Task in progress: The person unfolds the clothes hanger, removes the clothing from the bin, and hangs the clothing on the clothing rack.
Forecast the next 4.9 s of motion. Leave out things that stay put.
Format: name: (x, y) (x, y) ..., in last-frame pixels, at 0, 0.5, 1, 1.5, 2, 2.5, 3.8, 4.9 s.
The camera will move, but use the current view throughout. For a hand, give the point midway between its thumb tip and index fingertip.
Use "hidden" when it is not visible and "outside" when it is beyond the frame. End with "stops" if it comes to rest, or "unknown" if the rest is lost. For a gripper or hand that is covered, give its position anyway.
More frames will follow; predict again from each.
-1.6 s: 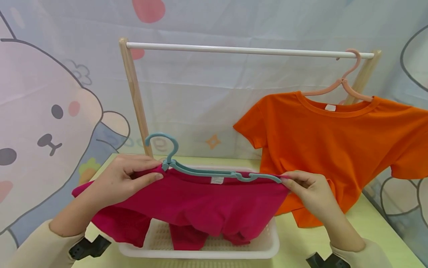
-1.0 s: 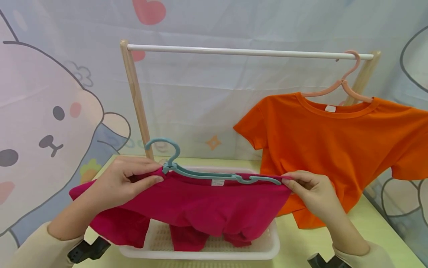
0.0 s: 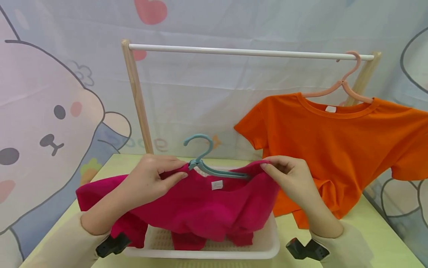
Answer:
magenta T-shirt: (197, 208) (202, 207) (207, 207) (206, 207) (207, 210) (208, 213) (205, 210) (207, 200)
teal clothes hanger: (197, 162) (213, 159) (219, 156) (214, 158) (216, 163) (218, 166) (227, 154) (237, 142)
left hand: (190, 171) (205, 167) (213, 165) (208, 166) (208, 171) (207, 174) (180, 173) (169, 164)
right hand: (257, 163) (240, 160) (230, 162) (234, 165) (235, 169) (237, 178) (259, 172) (280, 170)

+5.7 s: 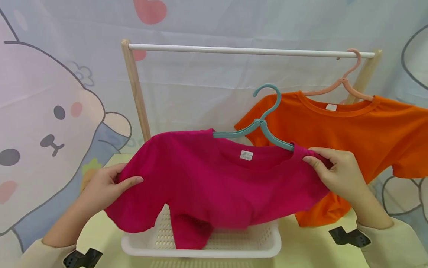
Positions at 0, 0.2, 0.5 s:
magenta T-shirt: (217, 184) (228, 173) hidden
teal clothes hanger: (261, 121) (267, 110) hidden
right hand: (298, 156) (303, 146) unknown

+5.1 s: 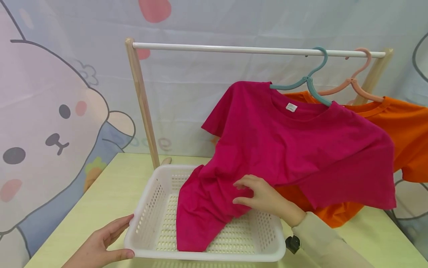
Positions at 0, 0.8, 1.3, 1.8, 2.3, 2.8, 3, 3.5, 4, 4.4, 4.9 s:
magenta T-shirt: (275, 153) (275, 153) (273, 153) (273, 152) (281, 150) (296, 152) (298, 151) stops
right hand: (231, 191) (231, 197) (234, 194) (238, 179) (257, 154) (284, 136) (290, 136) (293, 152) (296, 147) (283, 146) (257, 173)

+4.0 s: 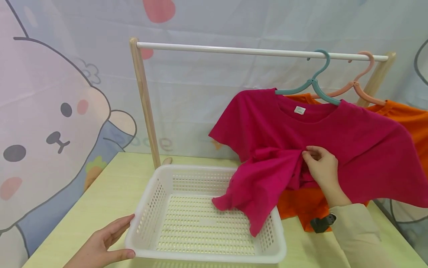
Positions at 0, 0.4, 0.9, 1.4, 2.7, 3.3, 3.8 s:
magenta T-shirt: (301, 150) (301, 150) (301, 150) (301, 150) (303, 147) (303, 141) hidden
right hand: (297, 149) (285, 148) (258, 174) (258, 184) (265, 187) (267, 151) unknown

